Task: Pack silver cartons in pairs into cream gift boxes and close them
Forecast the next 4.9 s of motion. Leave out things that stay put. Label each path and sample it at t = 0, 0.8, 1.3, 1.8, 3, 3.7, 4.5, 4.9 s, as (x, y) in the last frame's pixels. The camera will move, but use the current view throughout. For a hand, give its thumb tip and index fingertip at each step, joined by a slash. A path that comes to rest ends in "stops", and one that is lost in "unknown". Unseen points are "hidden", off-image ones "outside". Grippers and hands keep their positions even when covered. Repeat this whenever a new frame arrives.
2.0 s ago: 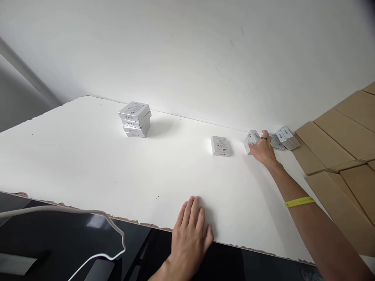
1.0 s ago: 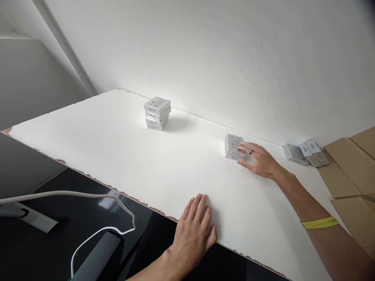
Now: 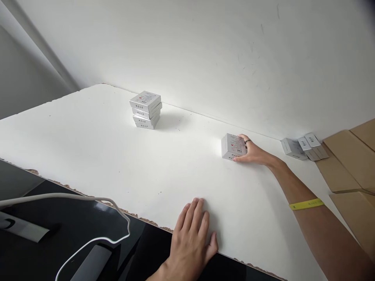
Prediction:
silver carton: (232, 155) (194, 140) stops
silver carton: (234, 144) (195, 132) stops
silver carton: (308, 148) (308, 148) (308, 148) (319, 137) (269, 199) (246, 184) (195, 129) (197, 125)
silver carton: (316, 146) (316, 146) (316, 146) (325, 136) (283, 186) (270, 186) (258, 186) (258, 186)
left hand: (214, 229)/(209, 216) (212, 227)/(208, 214) (209, 221)/(208, 209) unknown
right hand: (233, 159)/(237, 138) (199, 137)/(214, 113) (303, 146)/(332, 146) (303, 142)/(320, 137) (260, 212)/(263, 172) (267, 191)/(239, 170) (207, 137)/(186, 138) (214, 152)/(200, 146)

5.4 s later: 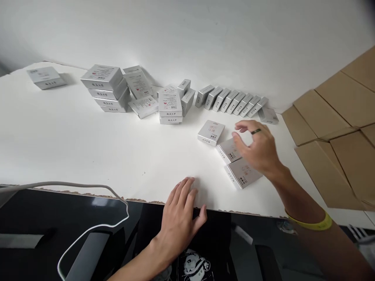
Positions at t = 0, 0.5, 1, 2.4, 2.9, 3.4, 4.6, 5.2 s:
silver carton: (229, 151) (229, 151) (229, 151) (225, 154) (239, 155) (264, 145) (270, 135) (270, 135)
silver carton: (244, 173) (244, 168) (240, 145) (236, 147) (248, 148) (269, 136) (258, 153) (220, 155)
left hand: (202, 200)/(199, 192) (218, 203)/(218, 194) (217, 200)/(214, 192) (217, 201)/(213, 192) (217, 201)/(213, 191) (217, 201)/(214, 192) (217, 203)/(214, 192) (219, 210)/(212, 196)
right hand: (236, 133)/(235, 129) (233, 182)/(253, 159) (229, 155)/(243, 141) (224, 162)/(238, 143) (241, 163)/(252, 143) (269, 148)/(275, 133) (233, 167)/(219, 157) (222, 174)/(225, 142)

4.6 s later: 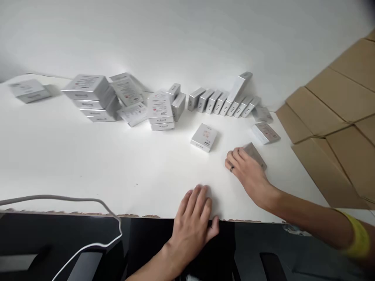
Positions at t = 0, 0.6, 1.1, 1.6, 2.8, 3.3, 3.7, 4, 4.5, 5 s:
silver carton: (162, 126) (162, 126) (162, 126) (162, 126) (162, 132) (160, 129) (163, 136) (164, 159) (161, 158) (119, 141)
silver carton: (161, 119) (161, 119) (161, 119) (161, 119) (163, 124) (161, 123) (162, 129) (163, 151) (159, 150) (115, 134)
silver carton: (159, 108) (159, 108) (159, 108) (159, 108) (161, 116) (159, 115) (159, 121) (161, 144) (157, 144) (108, 127)
silver carton: (253, 157) (215, 161) (223, 173) (222, 154) (153, 105) (155, 105) (154, 111) (154, 135) (150, 134) (98, 113)
stack of four silver cartons: (92, 98) (92, 98) (92, 98) (92, 98) (92, 98) (92, 98) (92, 98) (92, 105) (81, 114) (57, 133)
left hand: (214, 213)/(210, 201) (217, 220)/(209, 205) (216, 220)/(209, 204) (215, 217)/(210, 203) (216, 221)/(206, 200) outside/(199, 234) (114, 130)/(99, 130) (110, 122)/(81, 117) (106, 137)/(66, 131) (96, 155)/(47, 153)
right hand: (229, 172)/(214, 162) (219, 180)/(220, 146) (231, 183)/(218, 155) (226, 168)/(223, 137) (147, 138)/(175, 126) (150, 129)/(169, 123) (154, 137)/(170, 128) (157, 166)/(177, 143) (154, 166)/(172, 142) (111, 149)/(134, 129)

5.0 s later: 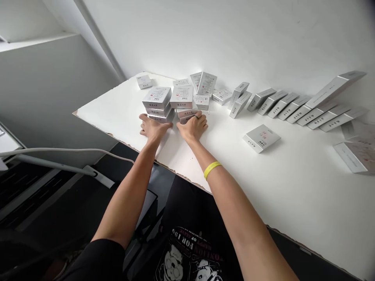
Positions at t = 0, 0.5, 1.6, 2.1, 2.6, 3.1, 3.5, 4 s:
silver carton: (187, 119) (190, 112) stops
silver carton: (186, 113) (189, 106) (189, 103) stops
silver carton: (184, 107) (187, 100) (185, 96) stops
silver carton: (357, 157) (357, 157) (357, 157) (357, 157) (357, 157) (357, 157) (353, 150) (261, 89)
silver carton: (182, 95) (185, 89) (183, 87) stops
silver carton: (240, 105) (240, 105) (240, 105) (242, 101) (237, 109) (302, 81) stops
left hand: (171, 125)/(150, 116) (175, 124)/(155, 114) (218, 169)/(217, 163) (216, 168)/(216, 165) (216, 168)/(215, 165) (215, 166)/(213, 163) stops
right hand: (180, 124)/(198, 113) (183, 116)/(202, 103) (257, 103)/(285, 57) (230, 113)/(251, 93) (229, 121)/(240, 94) (290, 94)/(297, 82) (335, 154)/(361, 152) (262, 106)/(276, 82)

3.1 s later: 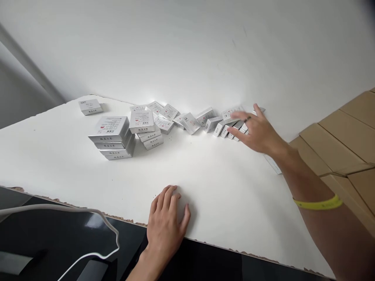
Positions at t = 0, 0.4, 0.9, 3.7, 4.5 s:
silver carton: (272, 163) (277, 160) (211, 122) (185, 115) (185, 115)
cream gift box: hidden outside outside outside (245, 201)
right hand: (230, 129)/(232, 118) (269, 164)/(281, 160) (214, 136)/(221, 117) unknown

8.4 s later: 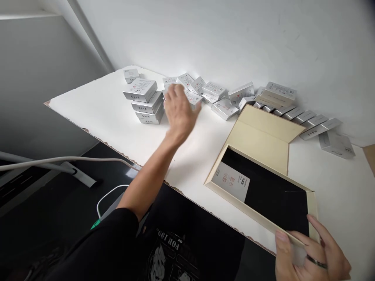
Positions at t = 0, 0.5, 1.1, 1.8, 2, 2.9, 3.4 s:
silver carton: (177, 103) (177, 103) (177, 103) (177, 103) (179, 103) (254, 178) (322, 205)
silver carton: (170, 97) (173, 98) (266, 187) (239, 186) (239, 186) (239, 186) hidden
cream gift box: (262, 190) (266, 196) (271, 198) (284, 186) (285, 193) (309, 195) (357, 198)
left hand: (199, 106)/(190, 92) (191, 108)/(174, 94) (257, 198)/(269, 189) (222, 129)/(217, 119) (189, 113)/(177, 101) (233, 196)/(261, 167) (327, 230)/(312, 193)
right hand: (278, 225)/(287, 235) (272, 225)/(283, 233) (269, 224)/(283, 231) (272, 223)/(289, 232) (266, 221)/(286, 230) (268, 220)/(285, 229) (312, 246)/(332, 233)

